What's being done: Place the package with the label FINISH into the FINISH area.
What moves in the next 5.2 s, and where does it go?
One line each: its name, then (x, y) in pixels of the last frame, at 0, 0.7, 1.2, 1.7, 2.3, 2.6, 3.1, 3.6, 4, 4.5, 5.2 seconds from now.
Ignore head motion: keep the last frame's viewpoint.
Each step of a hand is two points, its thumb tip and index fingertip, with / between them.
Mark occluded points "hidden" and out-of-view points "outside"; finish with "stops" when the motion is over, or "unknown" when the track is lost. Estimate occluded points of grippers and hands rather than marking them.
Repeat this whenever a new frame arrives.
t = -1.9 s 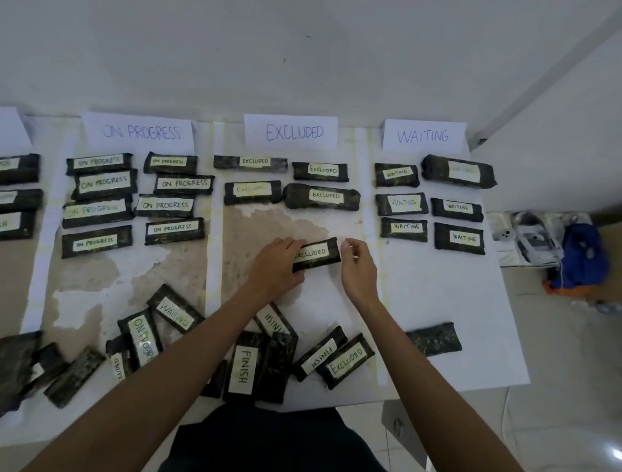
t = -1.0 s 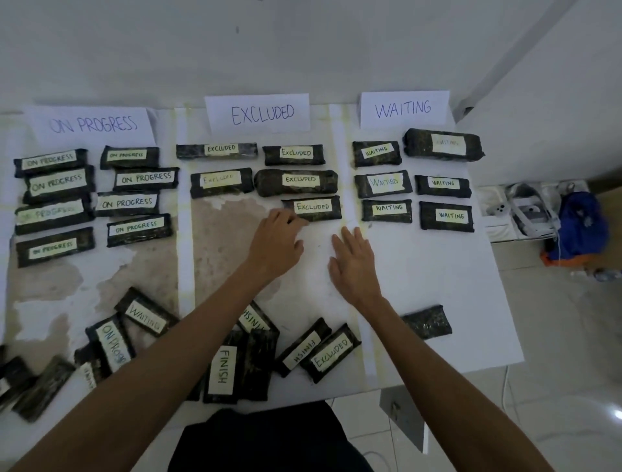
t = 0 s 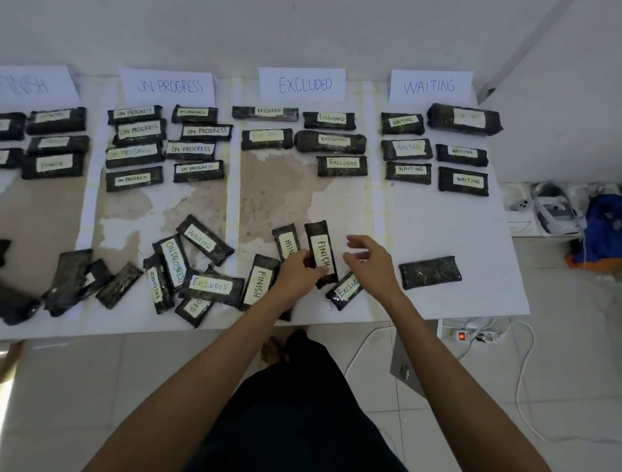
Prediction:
black package labeled FINISH: (321, 252) (264, 237) (167, 240) (55, 226) (5, 200) (4, 198) outside stops
black package labeled FINISH: hidden outside outside outside outside outside outside outside (33, 206) (37, 187) (48, 191)
long rounded black package labeled WAITING: (15, 302) (15, 302) (15, 302) (15, 302) (15, 302) (15, 302) (15, 302) (15, 302) (15, 302) (15, 302) outside
left hand: (326, 267)/(323, 258) (246, 258)/(251, 217) (156, 253)/(155, 225) (43, 242)/(37, 216) outside outside outside outside outside outside outside
right hand: (346, 253)/(346, 237) (279, 234)/(272, 228) (200, 208)/(197, 208) (107, 219)/(98, 215) (81, 217)/(83, 211) (84, 219)/(81, 213) (87, 218)/(82, 212) outside (50, 218)/(37, 202) (50, 209)/(34, 190) outside

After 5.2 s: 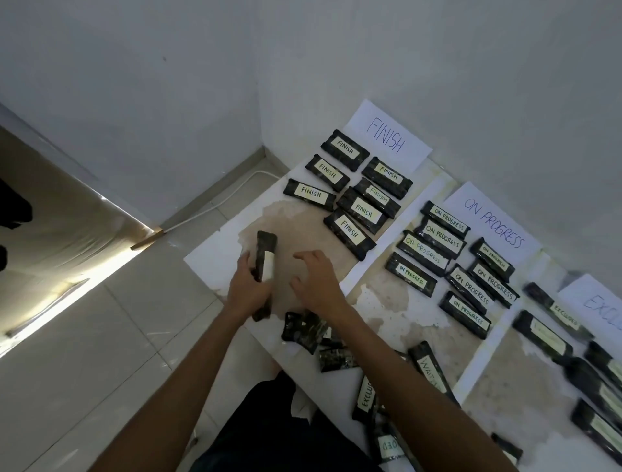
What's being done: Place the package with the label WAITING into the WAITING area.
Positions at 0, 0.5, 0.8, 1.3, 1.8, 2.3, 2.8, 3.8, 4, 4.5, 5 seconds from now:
long rounded black package labeled WAITING: (264, 272) (289, 278) (344, 299) (482, 396) outside outside outside outside stops
left hand: (272, 281)/(248, 253) (284, 292)/(282, 263) (338, 325)/(334, 289) (431, 388)/(434, 353) outside/(559, 447) outside outside outside outside outside outside
right hand: (294, 279)/(294, 257) (299, 282)/(316, 253) (338, 307)/(352, 288) (474, 421)/(487, 391) outside outside outside outside outside outside outside

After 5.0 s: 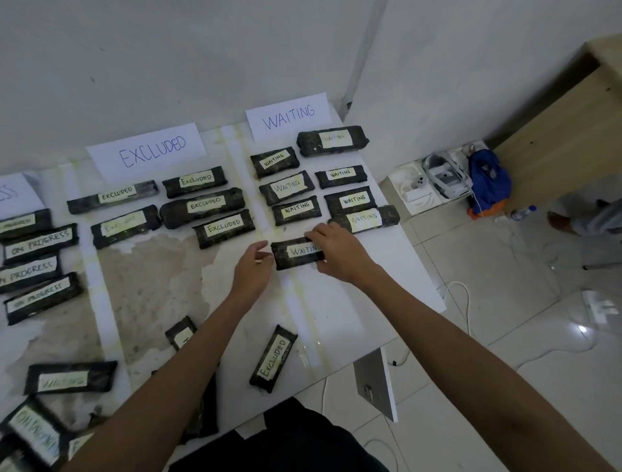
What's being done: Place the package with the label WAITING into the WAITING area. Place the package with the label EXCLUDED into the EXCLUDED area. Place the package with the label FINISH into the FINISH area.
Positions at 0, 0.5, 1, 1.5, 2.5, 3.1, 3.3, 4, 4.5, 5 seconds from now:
black package labeled WAITING: (302, 251) (301, 241) (303, 237) stops
black package labeled EXCLUDED: (273, 358) (273, 358) (273, 358) (271, 360) (144, 252) stops
black package labeled FINISH: (183, 335) (183, 335) (183, 335) (183, 335) (183, 335) (178, 342) (171, 339) (121, 342) outside outside
left hand: (267, 254)/(267, 241) (264, 260)/(265, 241) (254, 288)/(256, 267) (229, 344)/(236, 319) (116, 317)/(111, 290) (127, 361)/(121, 331) (121, 362)/(117, 332) (48, 402)/(43, 370) outside outside
right hand: (321, 264)/(311, 237) (317, 244)/(308, 226) (307, 273)/(286, 251) (298, 356)/(274, 351) (151, 262)/(143, 238) (174, 352)/(187, 325) (168, 356)/(176, 323) (128, 361)/(120, 328) outside outside

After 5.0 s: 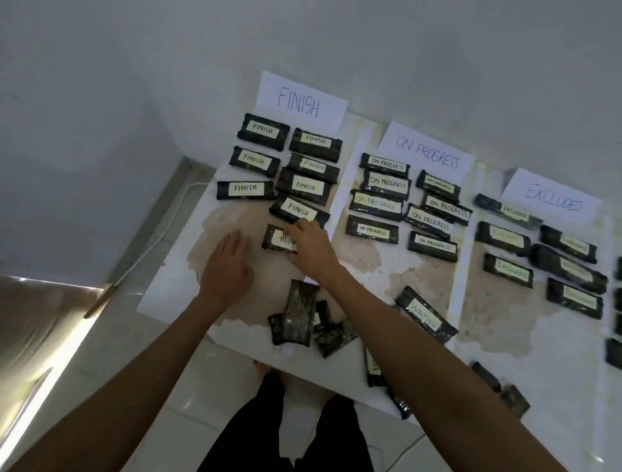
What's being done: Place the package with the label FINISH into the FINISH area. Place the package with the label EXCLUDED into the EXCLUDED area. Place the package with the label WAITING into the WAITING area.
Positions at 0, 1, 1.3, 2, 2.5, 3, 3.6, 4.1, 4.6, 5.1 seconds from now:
wide black package labeled EXCLUDED: (299, 312) (301, 302) (304, 297) (308, 275) (359, 288) (485, 297) (496, 294) (501, 297) stops
black package labeled WAITING: (426, 314) (426, 314) (426, 314) (426, 314) (426, 314) (426, 314) (433, 318) (487, 332) (592, 374) outside
left hand: (245, 273)/(242, 244) (253, 302)/(252, 274) (260, 295)/(263, 268) (271, 278)/(278, 254) (326, 278)/(335, 257) (409, 292)/(419, 275) (417, 322)/(430, 300) (477, 344)/(479, 313) (587, 384)/(582, 353) outside
right hand: (292, 254)/(288, 232) (288, 348)/(286, 299) (306, 297)/(296, 284) (311, 280)/(334, 245) (363, 310)/(368, 272) (490, 318)/(494, 290) (504, 314)/(504, 286) (535, 362)/(535, 345) (599, 416)/(607, 401) outside

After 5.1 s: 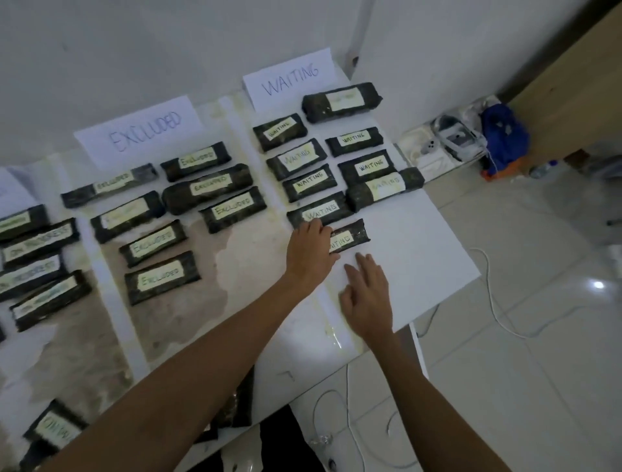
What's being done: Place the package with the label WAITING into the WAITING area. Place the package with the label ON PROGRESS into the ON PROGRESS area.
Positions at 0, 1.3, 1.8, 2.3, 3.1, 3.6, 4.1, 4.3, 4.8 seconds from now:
black package labeled ON PROGRESS: hidden (232, 384) (234, 359) (217, 349) (103, 352) (54, 333) stops
left hand: (342, 251)/(329, 229) (186, 406)/(190, 366) (185, 393)/(185, 356) (191, 391)/(178, 354) (68, 368)/(68, 360) (22, 380)/(6, 364) (9, 422)/outside (13, 461)/(2, 432) outside
right hand: (349, 286)/(347, 270) (230, 438)/(220, 370) (237, 361)/(232, 343) (225, 347)/(239, 320) (118, 373)/(92, 331) (68, 340)/(49, 315) (59, 403)/(54, 368) (65, 447)/(73, 404) (63, 451)/(67, 406)

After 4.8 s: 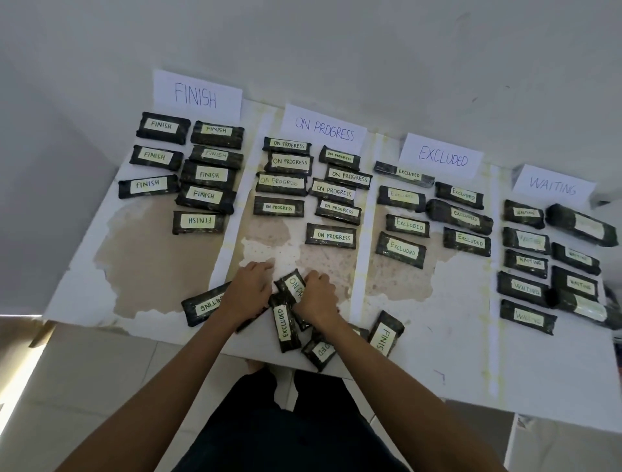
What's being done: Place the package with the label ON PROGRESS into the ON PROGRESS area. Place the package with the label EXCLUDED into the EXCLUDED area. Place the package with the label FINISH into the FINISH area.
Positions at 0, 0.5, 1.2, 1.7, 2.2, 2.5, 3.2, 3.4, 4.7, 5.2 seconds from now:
wide black package labeled ON PROGRESS: (295, 290) (292, 277) (268, 227) (272, 230) stops
narrow black package labeled EXCLUDED: (284, 323) (284, 323) (284, 323) (278, 326) (287, 301) (300, 301) (432, 283) (457, 268) (466, 271) (466, 271)
wide black package labeled FINISH: (383, 338) (383, 338) (383, 338) (383, 338) (383, 338) (383, 338) (383, 338) (383, 338) (384, 336) (329, 291)
left hand: (268, 280)/(270, 261) (252, 274)/(260, 256) (235, 248)/(241, 233) (237, 308)/(244, 289) (265, 314)/(269, 297) (274, 297)/(283, 291) (383, 280)/(389, 270) (406, 284)/(412, 274) (367, 331)/(360, 316) (298, 305)/(293, 281)
right hand: (296, 305)/(309, 281) (296, 292)/(304, 268) (275, 241)/(270, 217) (266, 330)/(285, 299) (294, 295)/(309, 288) (309, 294)/(327, 285) (445, 298)/(439, 277) (466, 281)/(464, 262) (372, 352)/(397, 313) (328, 311)/(326, 271)

